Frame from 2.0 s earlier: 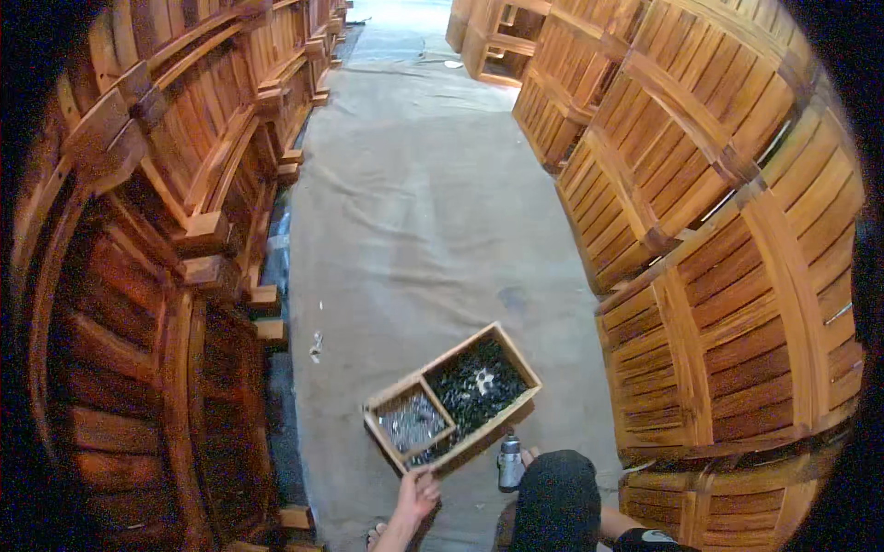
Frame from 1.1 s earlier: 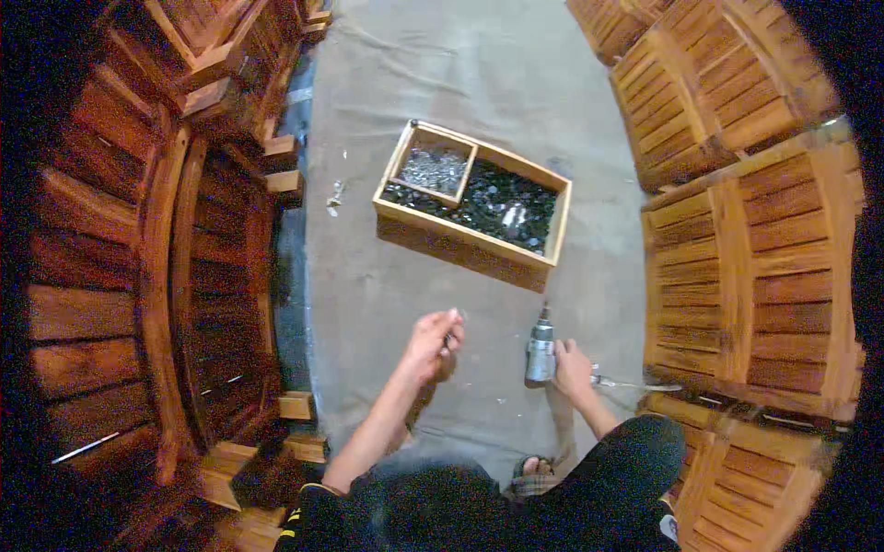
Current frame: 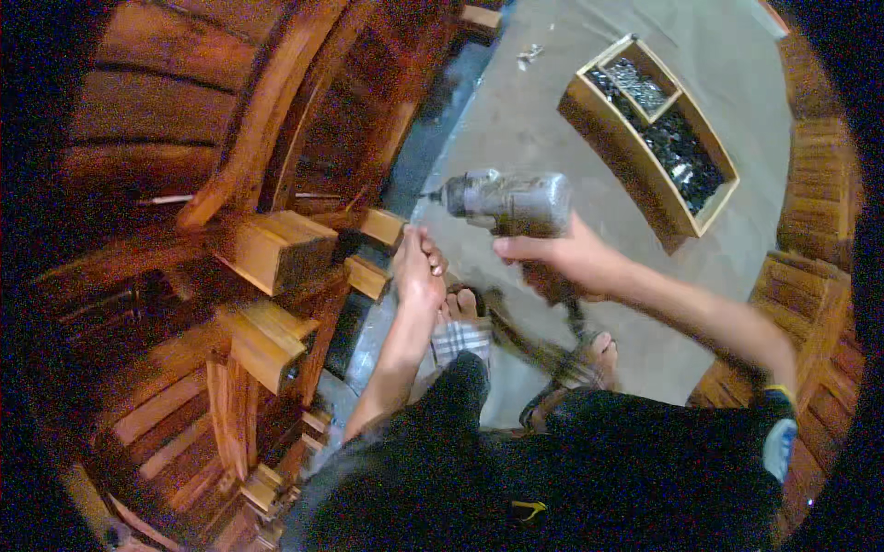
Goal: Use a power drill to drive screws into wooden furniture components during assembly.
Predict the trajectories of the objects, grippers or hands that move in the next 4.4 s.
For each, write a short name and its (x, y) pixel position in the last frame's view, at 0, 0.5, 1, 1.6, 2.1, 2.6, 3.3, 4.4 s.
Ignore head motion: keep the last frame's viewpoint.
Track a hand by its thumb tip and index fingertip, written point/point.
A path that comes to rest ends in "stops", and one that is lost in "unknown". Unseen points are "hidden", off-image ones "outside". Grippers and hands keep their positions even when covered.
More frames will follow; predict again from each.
silver pneumatic drill: (518, 204) (467, 270) (467, 275) (472, 275) (468, 275) (466, 278) (469, 273) (475, 275)
handful of screws and black caps: (430, 258) (394, 278) (393, 276) (389, 277) (392, 282) (399, 298) (385, 323) (379, 295)
left hand: (407, 225)/(425, 232) (374, 253)/(389, 260) (382, 246)/(395, 256) (375, 246)/(389, 253) (380, 252)/(392, 257) (388, 269)/(396, 258) (372, 303)/(382, 297) (359, 264)/(380, 268)
right hand: (502, 253)/(502, 233) (462, 297)/(455, 292) (460, 301)/(454, 297) (461, 301)/(452, 297) (460, 303)/(450, 297) (467, 309)/(453, 308) (475, 308)/(457, 299) (470, 308)/(456, 297)

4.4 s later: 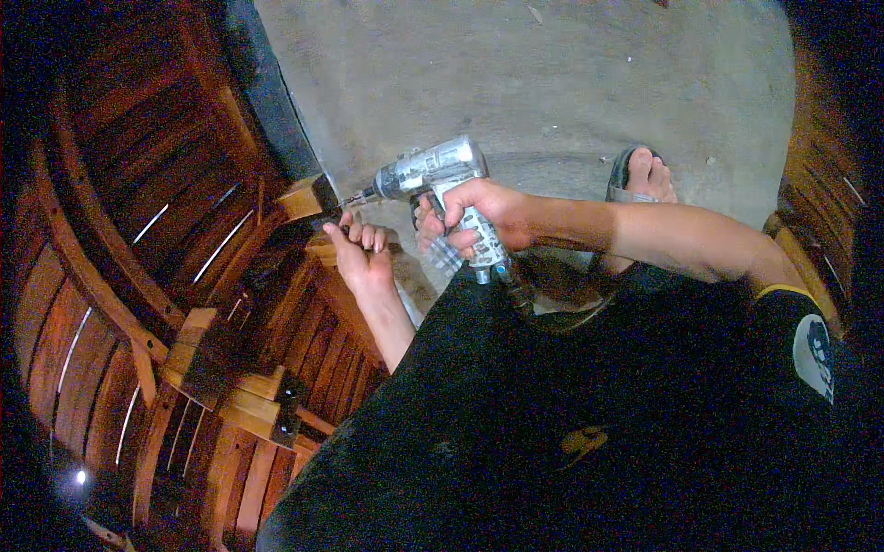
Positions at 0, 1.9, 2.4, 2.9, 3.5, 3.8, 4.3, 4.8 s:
handful of screws and black caps: (363, 240) (363, 225) (387, 232) (387, 233) (411, 257) (426, 252) (417, 259) (407, 264)
left hand: (323, 225)/(346, 213) (333, 203)/(349, 197) (362, 212)/(361, 193) (363, 212)/(359, 196) (384, 220)/(405, 215) (408, 223)/(419, 211) (407, 250)/(417, 225) (392, 247)/(407, 233)

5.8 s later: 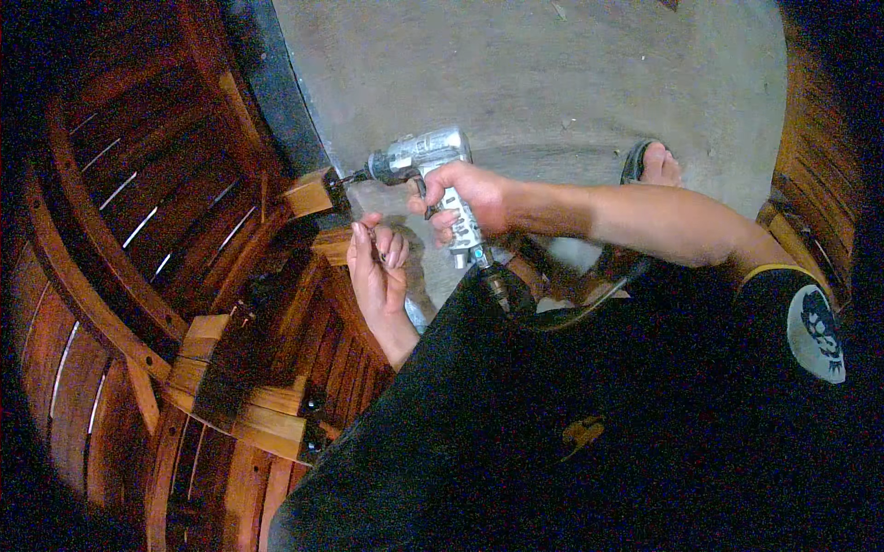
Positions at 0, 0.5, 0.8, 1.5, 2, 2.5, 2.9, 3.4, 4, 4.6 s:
silver pneumatic drill: (424, 156) (421, 157) (420, 158) (415, 154) (402, 161) (462, 133) (472, 147) (464, 145) (455, 144) (450, 156)
handful of screws and black caps: (380, 248) (376, 248) (374, 251) (362, 246) (290, 213) (296, 236) (338, 223) (324, 214) (319, 225) (326, 244)
left hand: (355, 227)/(378, 216) (358, 222)/(370, 214) (349, 224)/(366, 220) (323, 227)/(342, 216) (228, 200)/(252, 186) (234, 233)/(258, 199) (311, 212)/(317, 187) (296, 211)/(306, 185) (289, 217)/(292, 196) (273, 233)/(299, 212)
right hand: (430, 199)/(417, 192) (428, 197)/(417, 189) (429, 199)/(416, 192) (441, 205)/(422, 197) (452, 244)/(396, 207) (498, 208)/(468, 186) (507, 226)/(477, 192) (501, 225)/(465, 192) (493, 217)/(455, 184) (494, 225)/(446, 189)

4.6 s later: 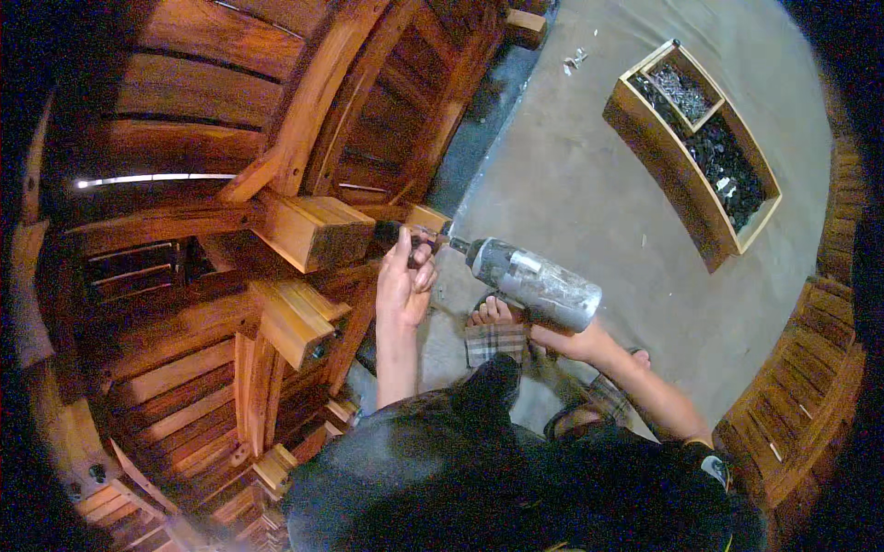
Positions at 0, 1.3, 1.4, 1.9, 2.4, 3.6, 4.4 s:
silver pneumatic drill: (536, 284) (512, 285) (511, 285) (515, 285) (515, 286) (498, 328) (472, 320)
handful of screws and black caps: (418, 268) (406, 258) (404, 258) (410, 259) (416, 257) (402, 290) (380, 289)
black foot cap with screw: (417, 240) (398, 235) (397, 236) (403, 235) (411, 234) (388, 257) (366, 239)
left hand: (400, 229)/(423, 236) (375, 224)/(402, 227) (375, 223)/(403, 227) (379, 220)/(410, 230) (389, 215)/(417, 230) (372, 251)/(400, 237) (363, 251)/(374, 220)
right hand: (528, 335)/(518, 299) (511, 334)/(502, 297) (510, 333)/(503, 298) (514, 337)/(509, 299) (516, 335)/(511, 302) (514, 366)/(497, 325) (485, 360)/(481, 309)

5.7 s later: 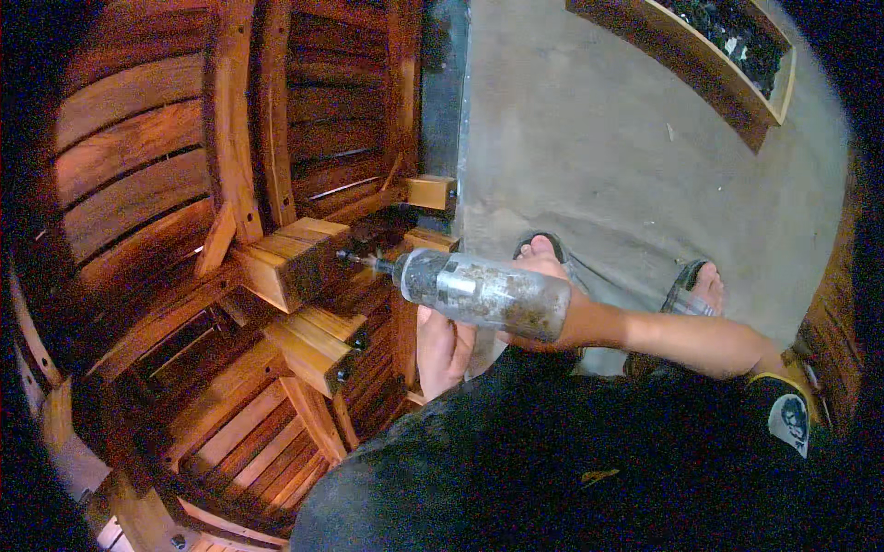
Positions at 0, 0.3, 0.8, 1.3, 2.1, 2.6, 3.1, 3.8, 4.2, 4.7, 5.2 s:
silver pneumatic drill: (483, 294) (486, 292) (485, 293) (482, 288) (507, 288) (508, 220) (527, 184) hidden hidden hidden hidden
left hand: (451, 291)/(449, 272) (463, 285)/(452, 265) (447, 286)/(441, 268) (456, 284)/(440, 262) (373, 214)/(395, 219) (397, 166)/(417, 163) (429, 183)/(428, 164) (468, 174)/(470, 154) (515, 225)/(510, 189) (777, 305)/(785, 278) (783, 307)/(783, 294)
right hand: (502, 328)/(478, 283) (499, 331)/(472, 287) (499, 335)/(477, 292) (495, 338)/(476, 293) (508, 322)/(504, 273) (513, 267)/(532, 208) (500, 262)/(497, 214) (527, 241)/(526, 202) (559, 254)/(561, 225) (551, 212)/(547, 191) (577, 217)/(581, 169)

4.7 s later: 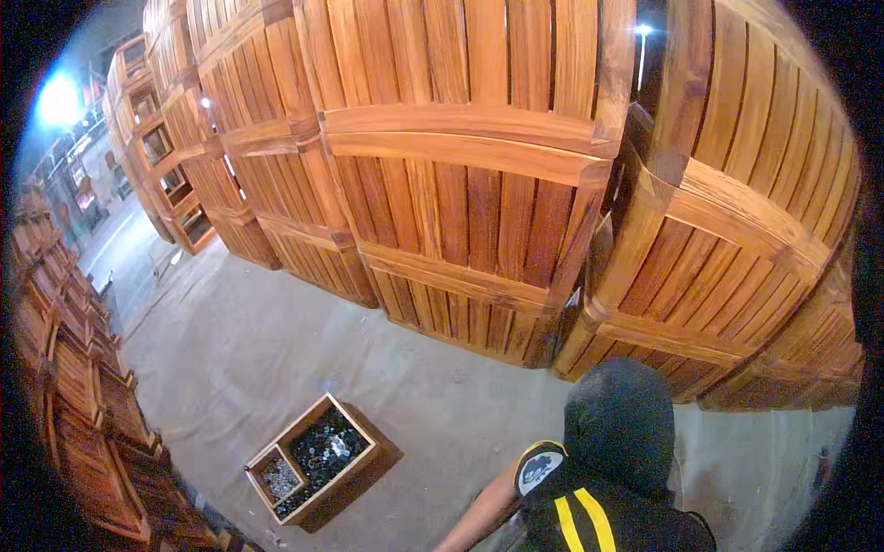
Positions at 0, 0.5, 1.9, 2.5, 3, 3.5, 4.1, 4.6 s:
left hand: (460, 482)/(447, 472) (466, 470)/(463, 465) outside outside outside outside outside outside

